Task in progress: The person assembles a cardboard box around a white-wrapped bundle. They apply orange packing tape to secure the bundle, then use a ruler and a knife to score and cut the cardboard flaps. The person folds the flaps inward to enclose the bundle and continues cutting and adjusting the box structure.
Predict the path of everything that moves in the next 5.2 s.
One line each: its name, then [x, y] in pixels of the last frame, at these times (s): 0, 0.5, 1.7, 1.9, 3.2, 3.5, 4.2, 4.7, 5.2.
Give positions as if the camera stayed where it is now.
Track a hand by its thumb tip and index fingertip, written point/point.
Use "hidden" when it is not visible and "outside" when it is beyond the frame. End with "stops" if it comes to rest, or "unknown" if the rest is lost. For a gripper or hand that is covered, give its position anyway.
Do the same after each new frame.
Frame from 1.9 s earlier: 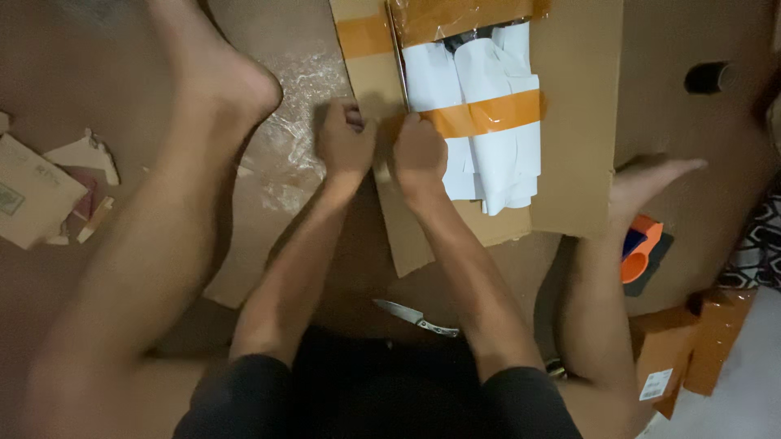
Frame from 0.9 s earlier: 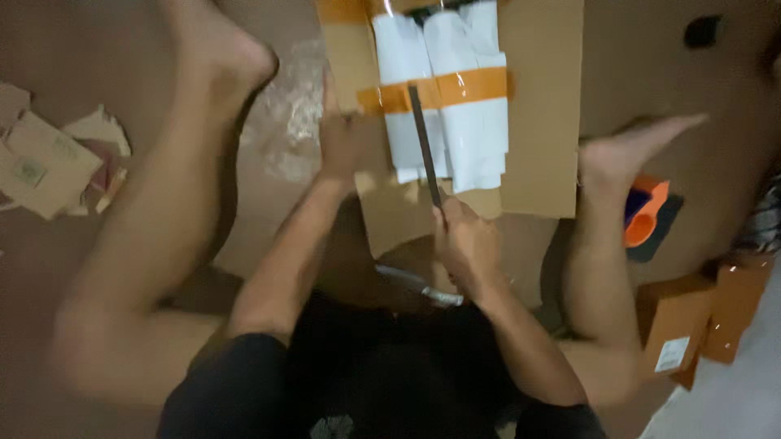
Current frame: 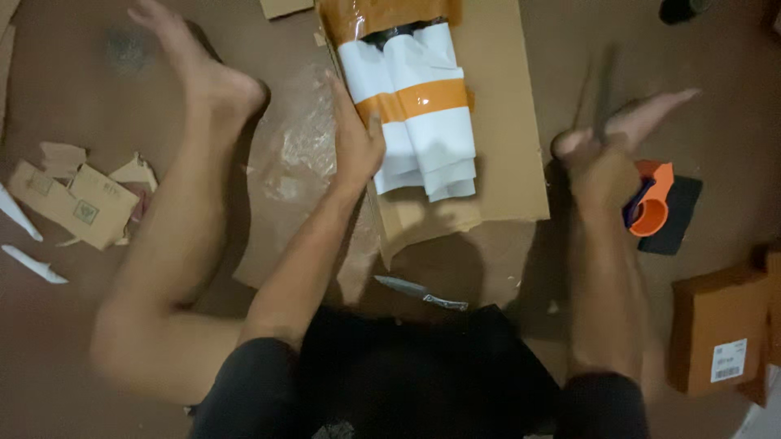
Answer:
brown cardboard box sheet: [433, 116] [420, 112] [413, 103] [411, 102] [406, 79] [398, 68] [390, 40] [389, 72] [398, 75]
white-wrapped bundle with orange tape: [409, 88] [402, 93] [403, 86] [402, 84] [409, 83] [410, 81] [405, 71] [405, 80] [411, 90]
steel ruler: [603, 104] [553, 71] [550, 91] stops
left hand: [371, 115]/[328, 73] [348, 125]/[326, 83] [347, 101]/[338, 82] [345, 100]/[340, 79] [374, 117]/[359, 104] [336, 92]/[303, 73] outside [246, 69]/[177, 25] [286, 118]/[277, 106]
right hand: [581, 144]/[603, 145] [510, 107]/[517, 95] [474, 116]/[481, 105] [476, 121]/[485, 117] [388, 164]/[398, 142] [389, 156]/[389, 146] [388, 154]/[389, 145] [403, 161]/[401, 155] [402, 172]/[403, 162]

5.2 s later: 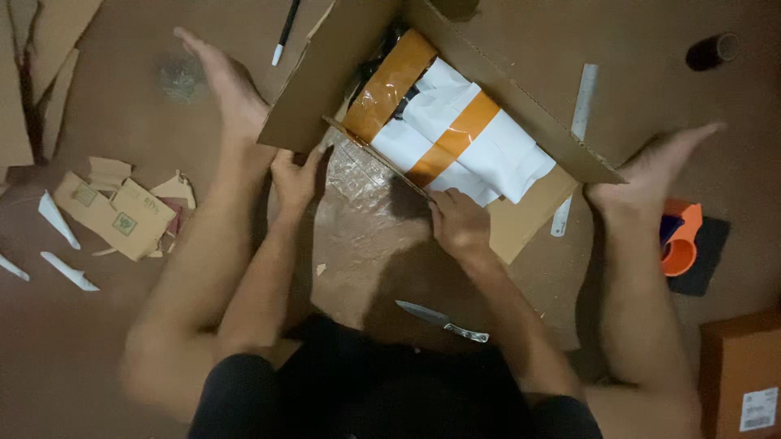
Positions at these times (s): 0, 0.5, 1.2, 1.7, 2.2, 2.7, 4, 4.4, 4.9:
brown cardboard box sheet: [433, 110] [430, 112] [418, 106] [421, 110] [428, 106] [417, 99] [434, 105] [440, 110] [440, 107]
white-wrapped bundle with orange tape: [445, 124] [438, 117] [430, 107] [428, 110] [435, 101] [430, 101] [440, 101] [445, 101] [446, 100]
left hand: [320, 146]/[312, 134] [346, 144]/[316, 133] [347, 143]/[320, 137] [340, 138]/[325, 133] [345, 137]/[328, 129] [332, 140]/[325, 135] [331, 151]/[330, 141] [339, 158]/[336, 150] [337, 143]/[330, 133]
right hand: [432, 203]/[433, 194] [461, 156]/[499, 112] [472, 53]/[482, 55] [477, 53]/[487, 58] [417, 119]/[450, 84] [365, 169]/[379, 151] [386, 159]/[392, 154] stops

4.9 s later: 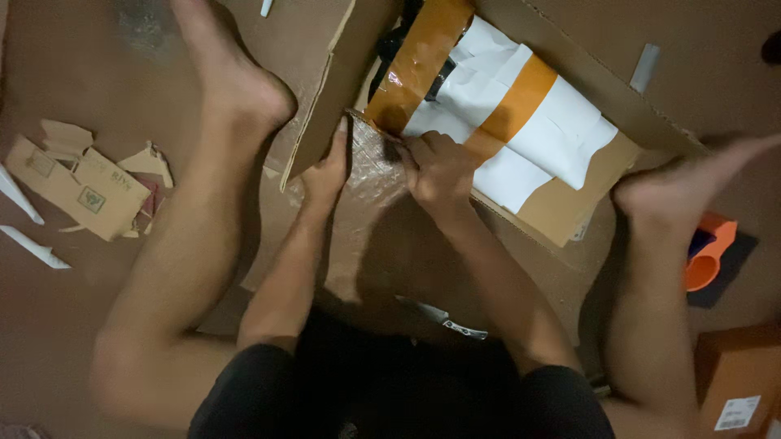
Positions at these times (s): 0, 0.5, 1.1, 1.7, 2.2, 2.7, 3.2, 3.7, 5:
brown cardboard box sheet: [476, 91] [474, 98] [445, 100] [436, 109] [434, 75] [407, 101] [430, 107] [415, 108] [409, 113]
white-wrapped bundle with orange tape: [494, 95] [491, 97] [489, 104] [492, 122] [516, 53] [483, 31] [492, 43] stops
steel ruler: [642, 76] [642, 76] [642, 76] [642, 76] [642, 76] [642, 76] [642, 76] [639, 156] [468, 160]
left hand: [344, 122]/[335, 107] [345, 129]/[336, 116] [323, 117]/[322, 110] [305, 113]/[318, 115] [357, 161]/[373, 160] [487, 155]/[501, 153] [540, 187]/[547, 184] [512, 136]/[527, 84] [459, 162]/[468, 121]
right hand: [401, 147]/[408, 140] [403, 147]/[411, 138] [407, 177]/[408, 160] [509, 239]/[508, 230] [614, 107]/[604, 92] [642, 125]/[649, 115] [592, 229]/[636, 224] [552, 236]/[565, 244] [406, 273]/[419, 268]

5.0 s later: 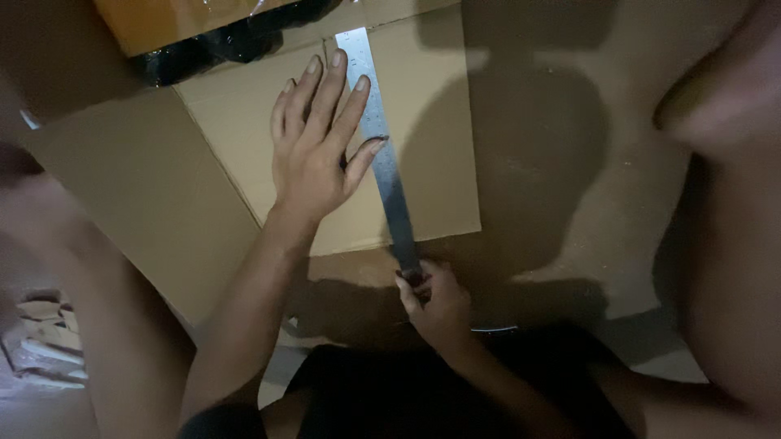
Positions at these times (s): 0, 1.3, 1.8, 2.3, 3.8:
steel ruler: [379, 152] [372, 132] [388, 203] [384, 206] [375, 216]
knife with metal handle: [482, 329] [482, 329] [482, 329] [482, 329] [452, 190]
right hand: [400, 283]/[418, 268] [388, 287]/[413, 272] [392, 290]/[415, 272] [399, 275]/[426, 260] [458, 229]/[473, 181]

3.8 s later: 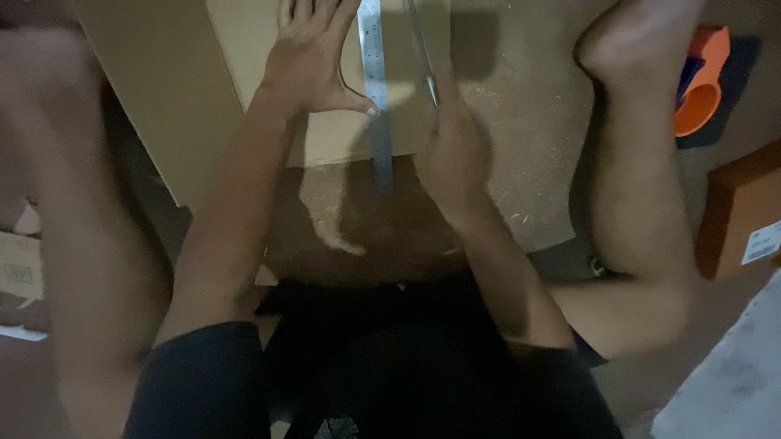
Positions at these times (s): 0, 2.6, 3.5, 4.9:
brown cardboard box sheet: [269, 73] [269, 73] [269, 73] outside
steel ruler: [376, 85] [375, 102] [376, 57] [361, 107]
knife with metal handle: [431, 79] [415, 246] [426, 248] [426, 248]
left hand: [371, 118]/outside [367, 122]/[348, 22] [372, 108]/outside [348, 171]/[332, 131]
right hand: [432, 115]/[447, 70] [419, 273]/[421, 244] [430, 70]/[454, 63] [419, 75]/[430, 83]

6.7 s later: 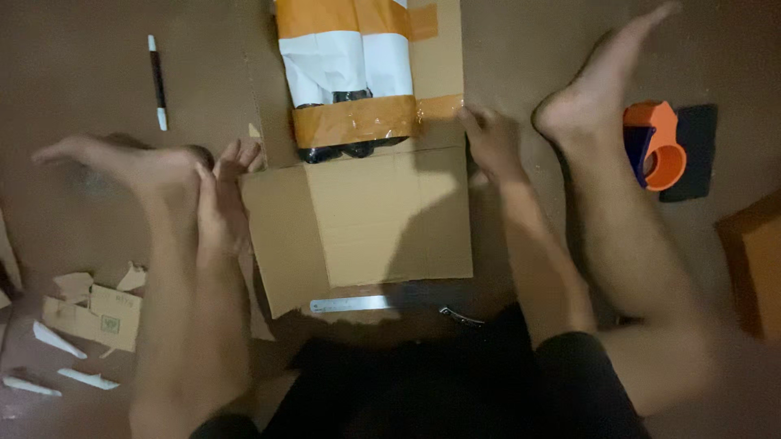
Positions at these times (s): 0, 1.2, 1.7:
brown cardboard box sheet: [364, 159] [357, 172] [344, 172]
left hand: [105, 169]/[199, 155] [309, 292]/[321, 289] [278, 282]/[270, 236]
right hand: [460, 112]/[464, 110] [429, 123]/[436, 113] [414, 142]/[427, 115]

